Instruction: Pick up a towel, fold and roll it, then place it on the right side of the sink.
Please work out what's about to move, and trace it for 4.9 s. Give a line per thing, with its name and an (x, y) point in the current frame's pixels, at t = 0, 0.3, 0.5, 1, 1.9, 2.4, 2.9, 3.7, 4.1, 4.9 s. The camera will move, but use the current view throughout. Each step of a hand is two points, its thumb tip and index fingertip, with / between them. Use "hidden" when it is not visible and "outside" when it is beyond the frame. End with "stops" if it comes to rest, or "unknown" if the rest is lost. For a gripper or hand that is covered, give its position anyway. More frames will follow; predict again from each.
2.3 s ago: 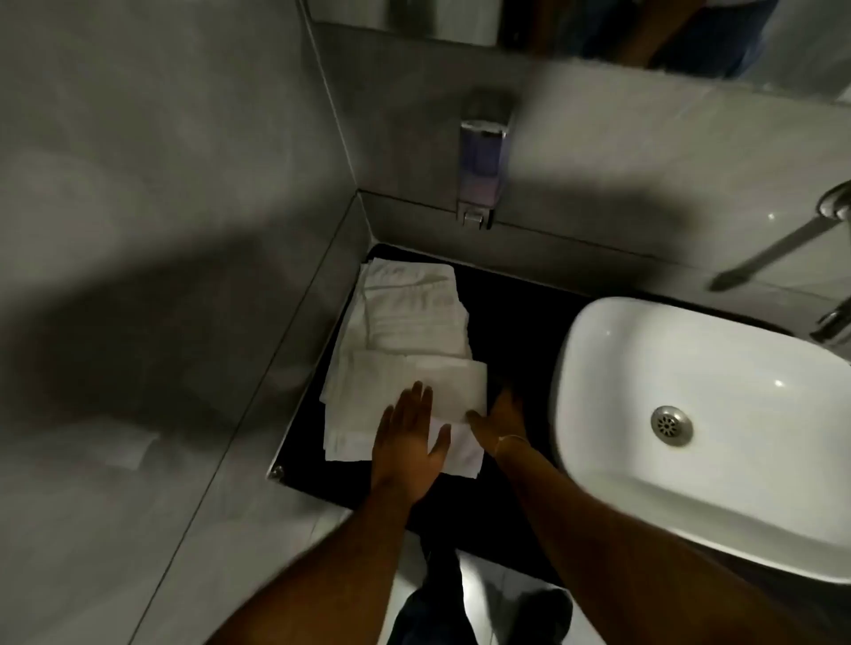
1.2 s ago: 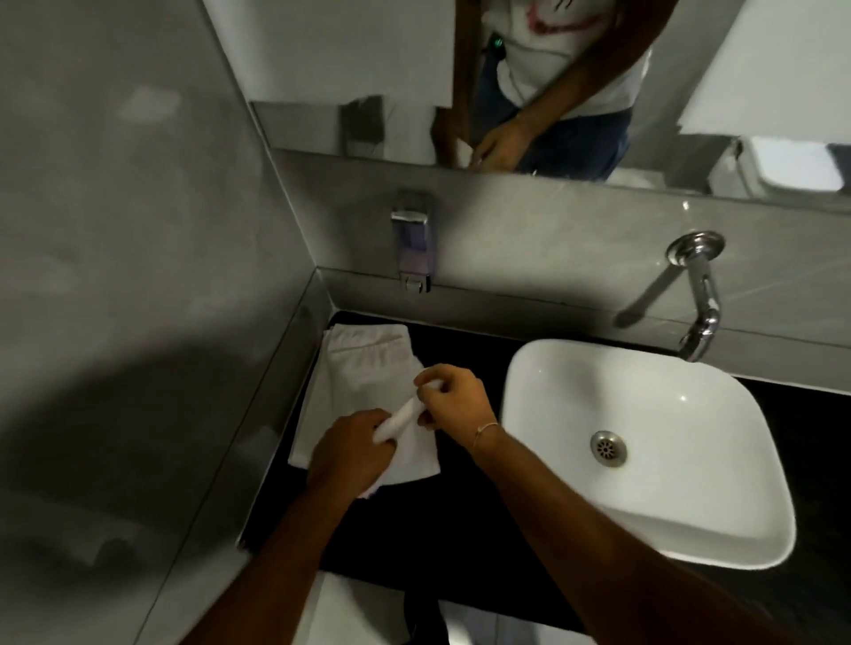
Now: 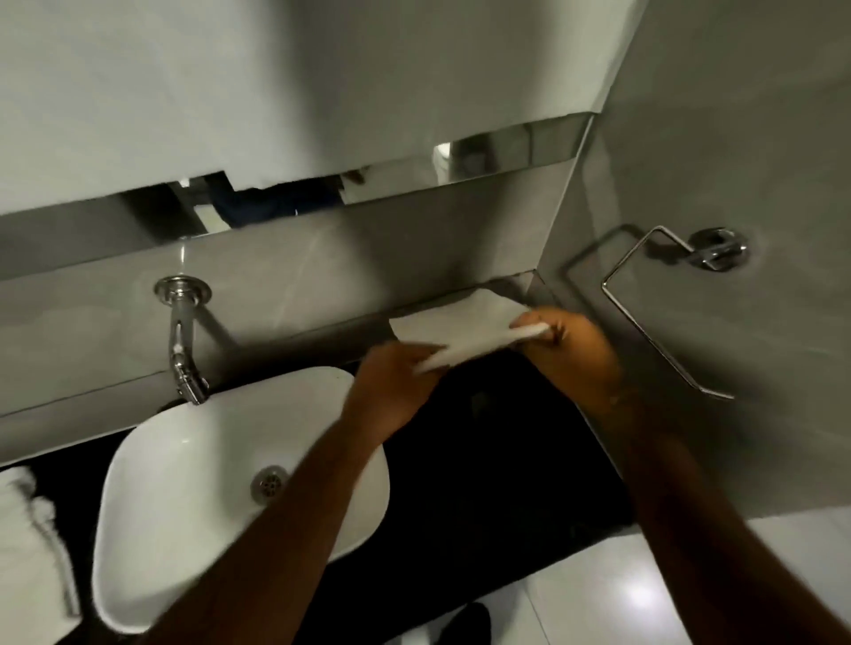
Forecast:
white hand towel: (468, 328) (465, 452) (469, 468) (464, 458) (477, 463) (479, 465) (474, 464) (468, 425) (526, 341) (526, 349)
left hand: (447, 370)/(447, 354) (459, 512)/(456, 521) (470, 553)/(459, 552) (447, 511)/(448, 491) (467, 518)/(470, 485) (480, 487)/(471, 467) (468, 463)/(459, 454) (462, 449)/(469, 425) (440, 466)/(461, 427) (365, 456)/(382, 410)
right hand: (518, 344)/(513, 337) (527, 506)/(517, 496) (529, 530)/(522, 523) (508, 481)/(513, 472) (507, 482)/(505, 476) (499, 484)/(492, 469) (492, 474)/(490, 456) (476, 480)/(476, 438) (531, 374)/(531, 345) (467, 375)/(471, 347)

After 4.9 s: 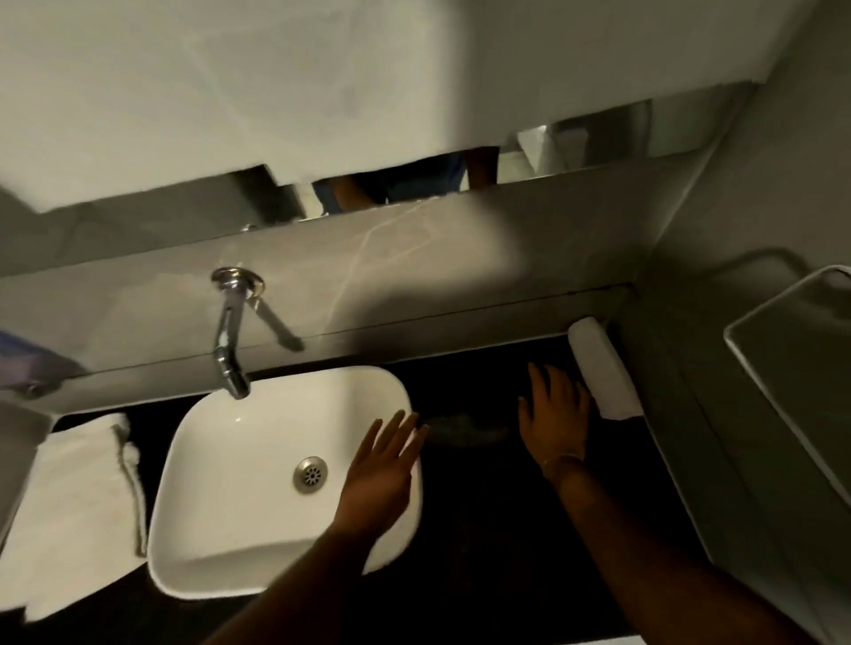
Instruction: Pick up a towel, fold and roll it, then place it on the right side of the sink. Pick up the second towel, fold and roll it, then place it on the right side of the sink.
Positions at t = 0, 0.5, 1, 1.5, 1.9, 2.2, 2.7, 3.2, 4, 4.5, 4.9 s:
white hand towel: (82, 521) (82, 521) (82, 521) (47, 515) (121, 523) (373, 485) (541, 360) (520, 490) (532, 498) (529, 492) (524, 500)
left hand: (398, 475)/(423, 428) (126, 529)/(127, 506) (63, 602)/(73, 552) outside/(4, 521) outside (251, 502)/(246, 465) (509, 387)/(504, 375) (503, 581)/(511, 563) (506, 564)/(505, 546) (512, 562)/(524, 525) (527, 542)/(527, 514)
right hand: (525, 402)/(535, 370) (250, 492)/(248, 484) (99, 542)/(85, 526) (12, 560)/(4, 499) outside/(29, 500) (250, 472)/(296, 472) (575, 399)/(563, 376) (585, 588)/(562, 557) (573, 597)/(568, 552) (560, 529)/(560, 517) (560, 558)/(551, 525)

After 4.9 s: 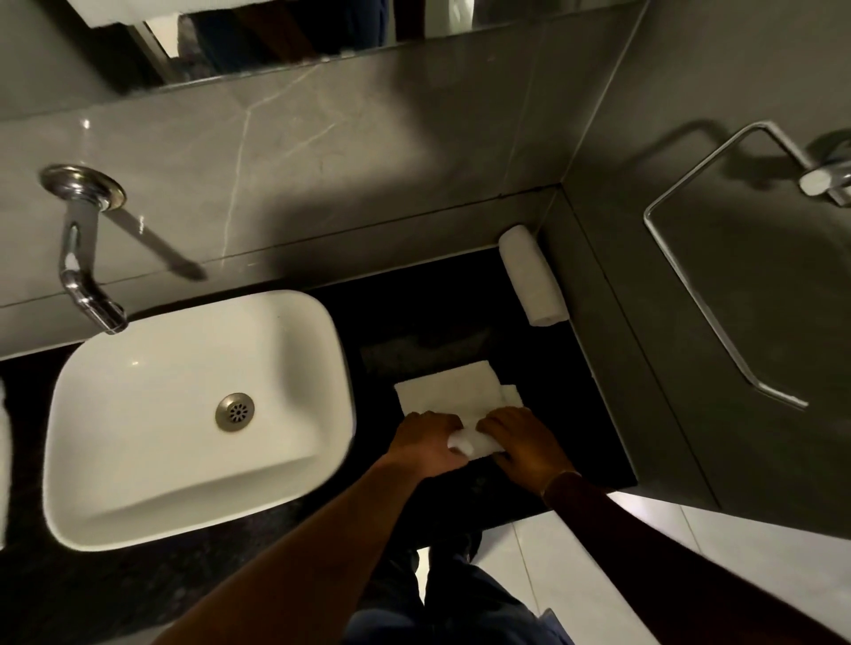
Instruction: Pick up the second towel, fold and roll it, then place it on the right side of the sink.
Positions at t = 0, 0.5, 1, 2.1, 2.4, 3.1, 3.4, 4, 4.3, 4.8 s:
white hand towel: (460, 410) (452, 409) (446, 406) (446, 390) (451, 380) (507, 270) (503, 273) (500, 280) (506, 285) (506, 285)
left hand: (461, 447)/(461, 421) (460, 430)/(448, 409) (442, 437)/(446, 404) (437, 405)/(437, 399) (438, 394)/(442, 393) (506, 298)/(500, 272) (501, 294)/(499, 289) (486, 301)/(484, 296) (472, 328)/(460, 292) (241, 395)/(237, 348)
right hand: (491, 456)/(483, 428) (479, 426)/(471, 400) (460, 427)/(463, 395) (444, 406)/(457, 390) (451, 426)/(463, 381) (503, 311)/(510, 281) (500, 319)/(506, 286) (496, 338)/(505, 290) (484, 333)/(491, 291) (275, 398)/(253, 346)

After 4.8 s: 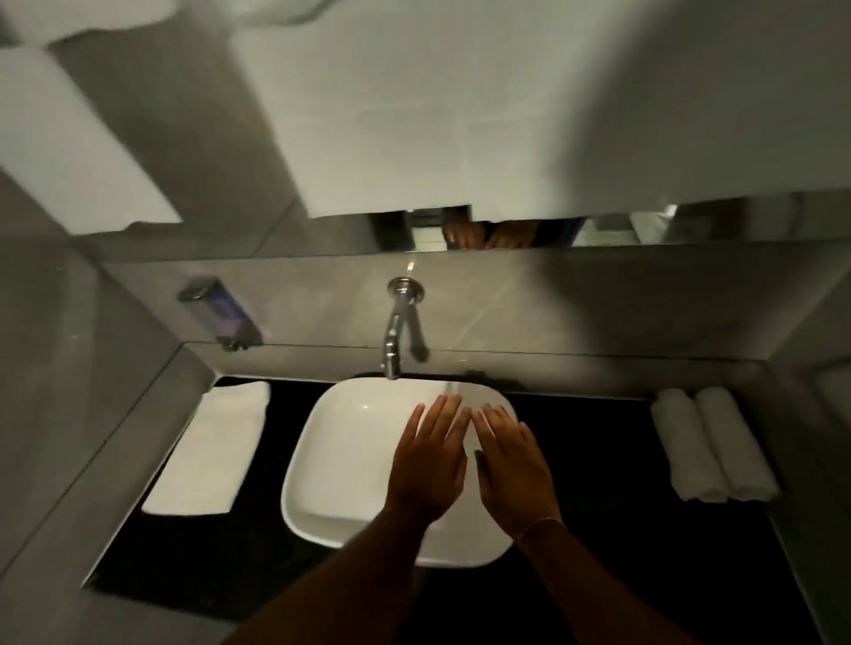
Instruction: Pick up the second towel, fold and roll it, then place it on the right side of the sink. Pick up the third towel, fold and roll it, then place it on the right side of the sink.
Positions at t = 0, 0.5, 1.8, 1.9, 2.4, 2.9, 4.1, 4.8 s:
white hand towel: (213, 448) (213, 448) (239, 508) (266, 499) (622, 400) (619, 474) (593, 564) (597, 547)
left hand: (462, 450)/(467, 414) (223, 479)/(215, 448) (242, 416)/(239, 396) (268, 407)/(265, 374) (575, 354)/(564, 348) (611, 530)/(616, 516) outside/(587, 631) (584, 605)/(589, 585)
right hand: (480, 463)/(479, 416) (272, 459)/(282, 416) (227, 434)/(241, 422) (258, 417)/(262, 412) (664, 314)/(669, 296) (717, 544)/(715, 549) (661, 637)/(658, 622) (657, 621)/(649, 600)

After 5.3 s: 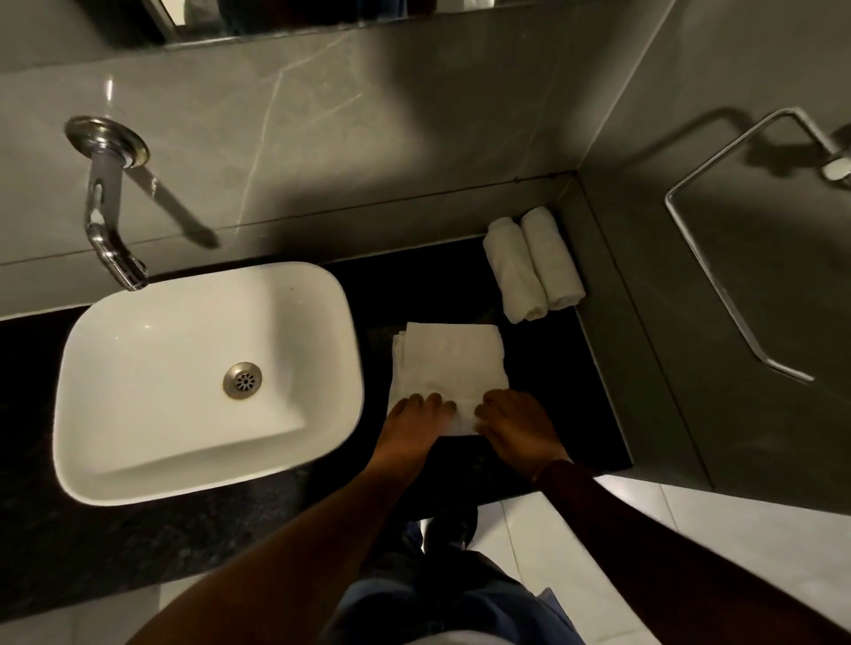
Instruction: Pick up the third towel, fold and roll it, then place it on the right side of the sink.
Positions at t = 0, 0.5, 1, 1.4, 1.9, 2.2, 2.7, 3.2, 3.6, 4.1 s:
white hand towel: (448, 379) (443, 395) (438, 392) (438, 396) (438, 392) (447, 376) (433, 359) (447, 344) (475, 264) (486, 267)
left hand: (450, 435)/(448, 404) (442, 464)/(438, 427) (436, 428)/(431, 408) (415, 432)/(428, 392) (423, 428)/(434, 393) (441, 394)/(439, 363) (432, 382)/(433, 354) (453, 364)/(441, 363) (481, 289)/(463, 274) (481, 286)/(470, 271)
right hand: (482, 428)/(482, 411) (481, 435)/(476, 410) (473, 429)/(472, 396) (467, 420)/(472, 390) (465, 416)/(459, 386) (462, 388)/(462, 357) (454, 374)/(462, 345) (464, 407)/(470, 356) (484, 319)/(486, 288) (495, 324)/(504, 283)

